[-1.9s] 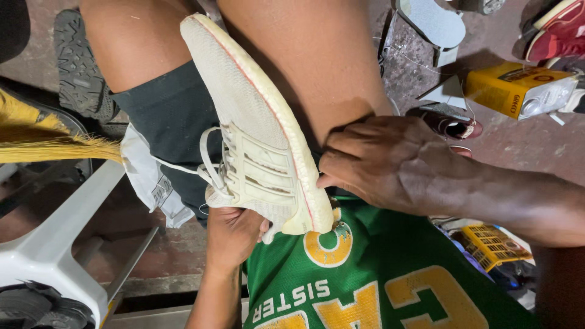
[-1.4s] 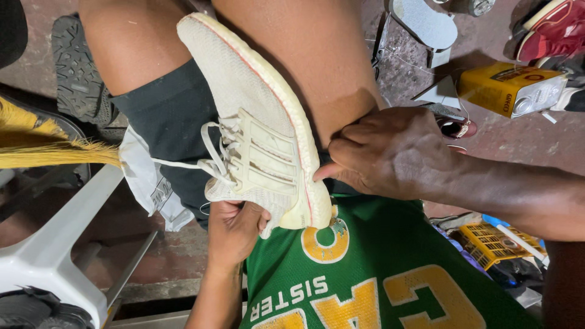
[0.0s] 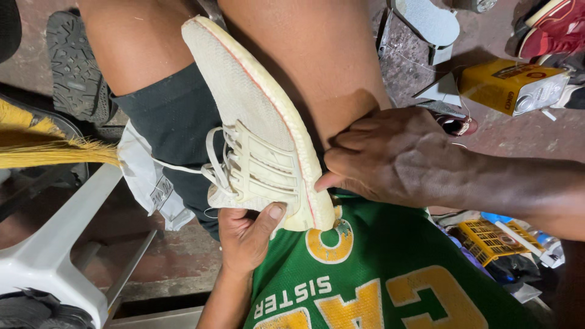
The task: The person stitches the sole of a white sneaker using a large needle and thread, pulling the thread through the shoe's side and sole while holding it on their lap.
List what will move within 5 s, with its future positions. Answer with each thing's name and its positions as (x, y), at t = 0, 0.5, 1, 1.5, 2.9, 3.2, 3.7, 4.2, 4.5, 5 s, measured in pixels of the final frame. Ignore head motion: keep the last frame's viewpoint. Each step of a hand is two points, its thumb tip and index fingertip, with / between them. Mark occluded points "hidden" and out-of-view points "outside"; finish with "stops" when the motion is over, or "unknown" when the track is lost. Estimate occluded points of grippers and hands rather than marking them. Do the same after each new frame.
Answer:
white sneaker: (261, 137) (258, 139) (271, 138) (275, 134) (277, 134) (276, 130) (282, 132) (257, 130) (262, 128) (263, 125)
stitching awl needle: hidden (376, 146) (374, 173) hidden (364, 176) (424, 89) (354, 195) (357, 168) (348, 163) (354, 160)
white thread: hidden (339, 163) (344, 174) (356, 195) (345, 193) (357, 131) (346, 197) (330, 164) (326, 160) (326, 160)
left hand: (278, 205)/(277, 185) (269, 205)/(268, 187) (327, 218)/(306, 192) (343, 181)/(340, 167) (353, 214)/(345, 137) (354, 208)/(340, 128) (361, 207)/(346, 137) (263, 206)/(267, 194) (255, 201)/(252, 211) (219, 206)/(216, 210)
right hand: (324, 190)/(355, 167) (377, 147)/(415, 137) (372, 178)/(407, 155) (357, 218)/(365, 184) (347, 178)/(353, 169) (422, 113)/(415, 103) (352, 204)/(332, 164) (325, 212)/(325, 134) (312, 198)/(312, 126) (323, 205)/(324, 116)

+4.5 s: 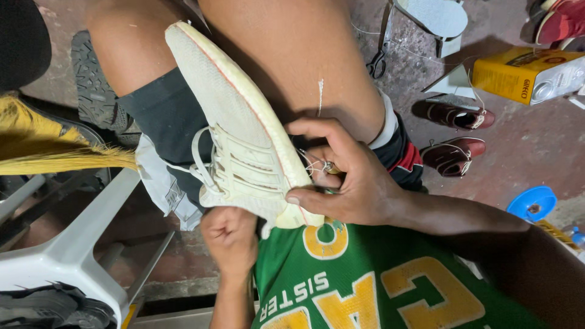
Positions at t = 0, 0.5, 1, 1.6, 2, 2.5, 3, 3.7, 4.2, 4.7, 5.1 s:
white sneaker: (245, 137) (245, 134) (249, 148) (245, 147) (246, 146) (244, 150) (247, 148) (247, 154) (254, 154) stops
stitching awl needle: (329, 167) (333, 164) (335, 165) (337, 166) (353, 162) (359, 165) (377, 136) (325, 147) (391, 159) (339, 209) (283, 230)
white thread: (313, 165) (312, 164) (313, 172) (313, 180) (321, 182) (326, 182) (319, 177) (310, 182) (325, 181) (293, 196) (192, 209)
left hand: (249, 207)/(247, 216) (214, 212)/(211, 215) (270, 200)/(266, 182) (247, 199)/(249, 203) (254, 214)/(240, 181) (230, 216)/(224, 234) (254, 204)/(258, 192) (249, 225)/(243, 233) (268, 216)/(262, 182) (246, 231)/(256, 175) (249, 233)/(257, 171)
right hand: (295, 202)/(294, 133) (305, 208)/(304, 123) (361, 192)/(340, 133) (330, 180)/(328, 170) (347, 188)/(345, 186) (348, 183)/(353, 176) (371, 139)/(372, 156) (306, 157)/(322, 163) (397, 125)/(363, 145) (345, 214)/(333, 200) (318, 232)/(286, 225)

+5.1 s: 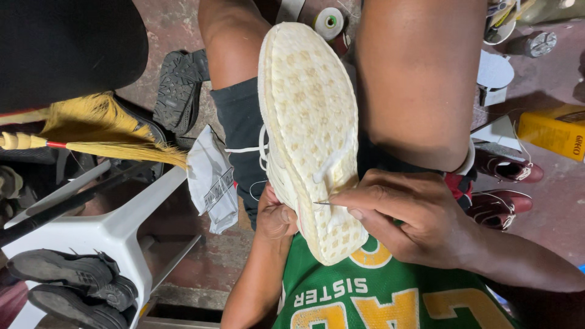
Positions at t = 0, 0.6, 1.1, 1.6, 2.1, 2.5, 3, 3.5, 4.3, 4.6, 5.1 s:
white sneaker: (309, 144) (307, 138) (308, 131) (309, 129) (328, 133) (326, 133) (325, 131) (313, 133) stops
stitching awl needle: (331, 203) (358, 173) (349, 167) (374, 159) (398, 151) (397, 151) (400, 147) (372, 155) (357, 161) hidden hidden
white thread: (327, 187) (327, 187) (327, 187) (327, 187) (262, 199) (247, 196) (249, 192) (290, 195) hidden hidden hidden
left hand: (289, 214)/(302, 164) (321, 203)/(317, 177) (328, 199)/(327, 171) (329, 193)/(324, 167) (223, 210)/(229, 209) (313, 198)/(307, 196) (314, 202)/(306, 199) (273, 191)/(288, 195) (310, 183)/(315, 176) (309, 180)/(311, 163) (304, 185)/(311, 182)
right hand: (361, 211)/(336, 195) (384, 186)/(365, 168) (366, 169)/(360, 163) (349, 164)/(353, 156) (378, 159)/(370, 155) (379, 162)/(367, 156) (379, 159)/(368, 155) (372, 156)/(361, 153) (374, 162)/(359, 155) (369, 169)/(356, 159) (359, 169)/(376, 152)

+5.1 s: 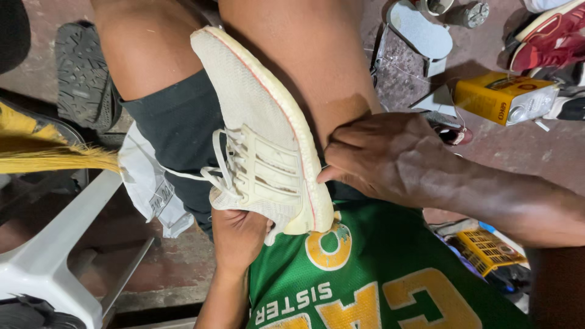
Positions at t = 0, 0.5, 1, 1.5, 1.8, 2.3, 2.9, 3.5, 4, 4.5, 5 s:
white sneaker: (265, 142) (271, 140) (265, 142) (264, 139) (262, 140) (256, 147) (262, 143) (281, 136) (272, 137) (269, 135) (263, 139)
stitching awl needle: hidden hidden (334, 168) (339, 163) (341, 160) (362, 163) (350, 174) (359, 187) (366, 189) (407, 106) (370, 180)
white thread: hidden hidden (327, 173) (327, 168) (326, 165) (349, 155) (378, 176) (347, 189) (360, 193) (375, 131) (381, 130)
left hand: (267, 196)/(274, 193) (270, 193)/(276, 186) (264, 193)/(269, 186) (266, 193)/(273, 196) (263, 200)/(270, 197) (215, 233)/(209, 223) (349, 185)/(349, 168) (299, 200)/(295, 177) (347, 206)/(357, 133) (361, 203)/(344, 128) (357, 193)/(333, 112)
right hand: (326, 181)/(343, 161) (327, 176)/(359, 158) (348, 161)/(337, 164) (323, 186)/(348, 163) (336, 176)/(370, 141) (365, 174)/(388, 153) (354, 200)/(375, 172) (338, 194)/(342, 181) (337, 202)/(347, 191) (380, 108)/(385, 100) (386, 174)/(378, 141)

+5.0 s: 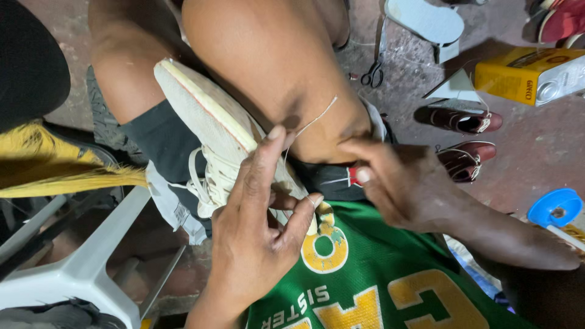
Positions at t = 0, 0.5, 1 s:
white sneaker: (227, 149) (239, 154) (233, 152)
stitching awl needle: (349, 178) (343, 164) (318, 167)
white thread: (297, 137) (308, 165) (303, 162)
left hand: (318, 194)/(274, 120) (211, 231)/(217, 226) (247, 208)/(239, 235)
right hand: (365, 170)/(355, 138) (334, 188)/(317, 143) (285, 203)/(286, 142)

